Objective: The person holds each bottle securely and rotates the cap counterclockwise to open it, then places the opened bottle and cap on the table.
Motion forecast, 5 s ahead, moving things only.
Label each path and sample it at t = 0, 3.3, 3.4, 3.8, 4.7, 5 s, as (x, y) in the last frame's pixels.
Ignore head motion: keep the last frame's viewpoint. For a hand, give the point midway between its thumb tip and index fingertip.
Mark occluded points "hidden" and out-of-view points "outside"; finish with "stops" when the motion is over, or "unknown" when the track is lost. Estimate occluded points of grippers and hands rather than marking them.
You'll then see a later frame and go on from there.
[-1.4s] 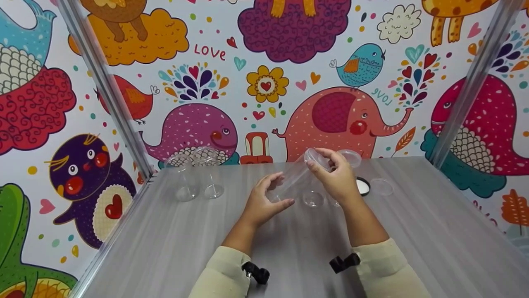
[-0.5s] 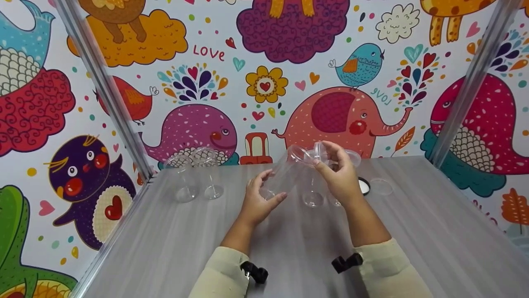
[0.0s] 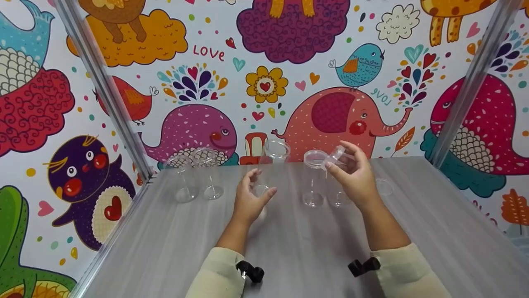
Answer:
clear plastic bottle: (269, 166) (235, 172) stops
clear plastic cap: (336, 156) (407, 192) stops
left hand: (267, 182) (240, 203) (248, 203) (271, 199) (303, 195) (309, 192)

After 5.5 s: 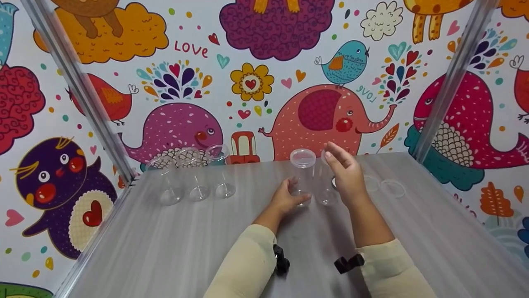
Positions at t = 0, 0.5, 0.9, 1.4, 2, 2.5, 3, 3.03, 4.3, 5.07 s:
clear plastic bottle: (301, 180) (291, 178) (280, 178) (276, 183) stops
clear plastic cap: (303, 156) (298, 157) (294, 161) (295, 166) (297, 167) stops
left hand: (302, 190) (290, 190) (274, 192) (272, 196) (273, 197) stops
right hand: (327, 152) (315, 155) (305, 158) (295, 164) (295, 167) (298, 168) stops

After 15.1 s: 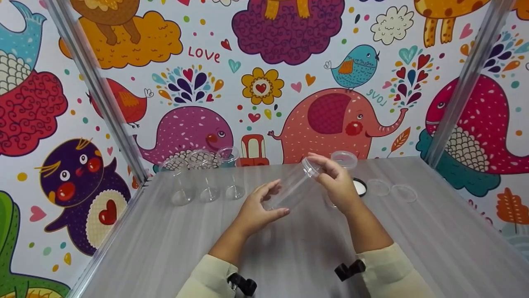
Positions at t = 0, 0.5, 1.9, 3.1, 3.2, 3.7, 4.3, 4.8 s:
clear plastic bottle: (289, 184) (290, 185) (266, 177) (259, 175) stops
clear plastic cap: (311, 167) (310, 168) (340, 175) (393, 208) stops
left hand: (285, 198) (286, 199) (265, 190) (258, 189) (258, 190) (254, 189) (253, 192) (254, 200)
right hand: (312, 169) (311, 166) (341, 174) (396, 206) (398, 208) (399, 210) (391, 192) (367, 175)

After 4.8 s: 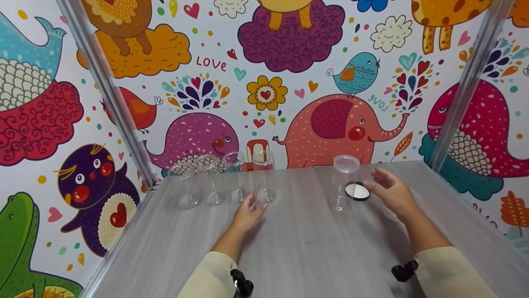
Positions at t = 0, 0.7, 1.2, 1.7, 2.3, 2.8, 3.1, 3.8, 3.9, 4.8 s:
clear plastic bottle: (342, 187) (336, 188) (309, 196) (290, 201) (271, 200) (272, 199) (272, 199) stops
clear plastic cap: (346, 162) (340, 163) (318, 168) (301, 170) (284, 172) (286, 172) (287, 172) (293, 178) stops
left hand: (259, 203) (260, 206) (266, 205) (269, 204) (269, 202) (272, 202) (272, 202) (275, 207) stops
right hand: (369, 178) (341, 173) (318, 177) (301, 179) (285, 179) (286, 181) (287, 180) (289, 179) (289, 179) (292, 176)

